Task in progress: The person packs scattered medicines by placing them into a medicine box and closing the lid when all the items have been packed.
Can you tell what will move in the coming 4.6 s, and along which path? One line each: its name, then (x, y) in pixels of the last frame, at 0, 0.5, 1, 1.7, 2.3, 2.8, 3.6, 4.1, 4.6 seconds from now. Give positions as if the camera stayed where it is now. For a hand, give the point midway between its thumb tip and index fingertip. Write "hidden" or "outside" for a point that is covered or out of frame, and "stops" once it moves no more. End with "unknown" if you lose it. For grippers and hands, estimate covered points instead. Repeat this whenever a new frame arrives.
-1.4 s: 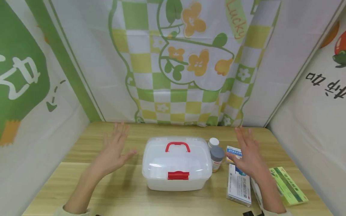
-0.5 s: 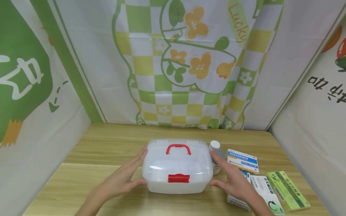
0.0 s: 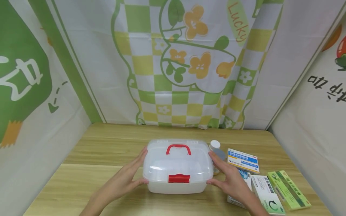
clear medicine box lid with red handle: (178, 160) (178, 160) (178, 160) (178, 158) (178, 157) (178, 155) (178, 154) (178, 153) (179, 150)
left hand: (144, 164) (144, 164) (144, 164) (143, 163) (143, 161) (143, 159) (142, 156) (142, 154) (142, 151)
right hand: (202, 165) (202, 165) (202, 165) (203, 164) (204, 162) (204, 161) (205, 159) (205, 158) (206, 155)

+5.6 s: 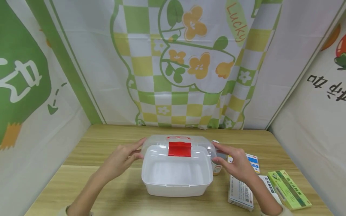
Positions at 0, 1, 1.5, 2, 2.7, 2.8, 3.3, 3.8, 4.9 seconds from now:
clear medicine box lid with red handle: (179, 146) (179, 142) (179, 140) (179, 138) (179, 134) (179, 133) (178, 131) (179, 131) (179, 128)
left hand: (141, 146) (141, 140) (142, 138) (143, 136) (144, 131) (144, 131) (142, 128) (143, 127) (144, 122)
right hand: (208, 150) (207, 144) (207, 142) (206, 140) (206, 135) (206, 135) (207, 132) (207, 129) (206, 126)

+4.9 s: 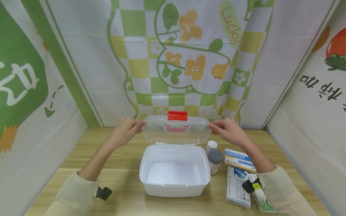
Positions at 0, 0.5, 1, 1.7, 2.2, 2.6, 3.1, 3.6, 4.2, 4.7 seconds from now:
left hand: (142, 123) (142, 124) (141, 122) (143, 118) (145, 115) (148, 106) (148, 108) (150, 109) (149, 113) (149, 118)
right hand: (203, 126) (202, 123) (201, 121) (200, 117) (199, 114) (197, 112) (196, 112) (195, 113) (193, 115) (192, 120)

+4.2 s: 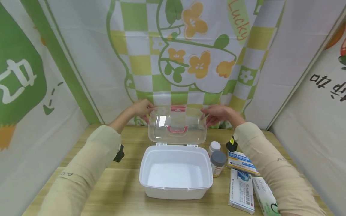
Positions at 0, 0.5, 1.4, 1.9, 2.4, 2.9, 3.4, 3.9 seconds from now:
clear medicine box lid with red handle: (177, 126) (177, 129) (177, 135) (177, 137) stops
left hand: (151, 111) (150, 116) (147, 125) (148, 129) (148, 131) (152, 122) (148, 122) (145, 132)
right hand: (196, 115) (195, 119) (198, 129) (197, 132) (195, 132) (197, 129) (203, 129) (209, 134)

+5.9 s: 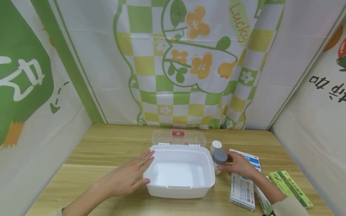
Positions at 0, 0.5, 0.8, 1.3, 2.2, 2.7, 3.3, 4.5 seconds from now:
medicine bottle with gray cap: (219, 162) (219, 162) (222, 160) (224, 158) (226, 155) (229, 153) (227, 152) (212, 158)
right hand: (211, 159) (212, 160) (214, 157) (217, 156) (220, 154) (222, 151) (221, 151) (207, 154)

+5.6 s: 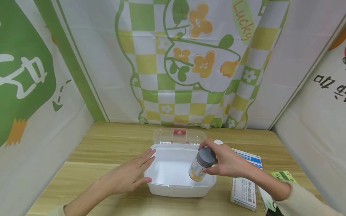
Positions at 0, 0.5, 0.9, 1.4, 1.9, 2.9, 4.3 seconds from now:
medicine bottle with gray cap: (202, 164) (199, 167) (199, 168) (198, 172) (198, 174) (200, 178) (202, 177)
right hand: (195, 159) (193, 162) (190, 163) (192, 169) (192, 172) (193, 177) (212, 145)

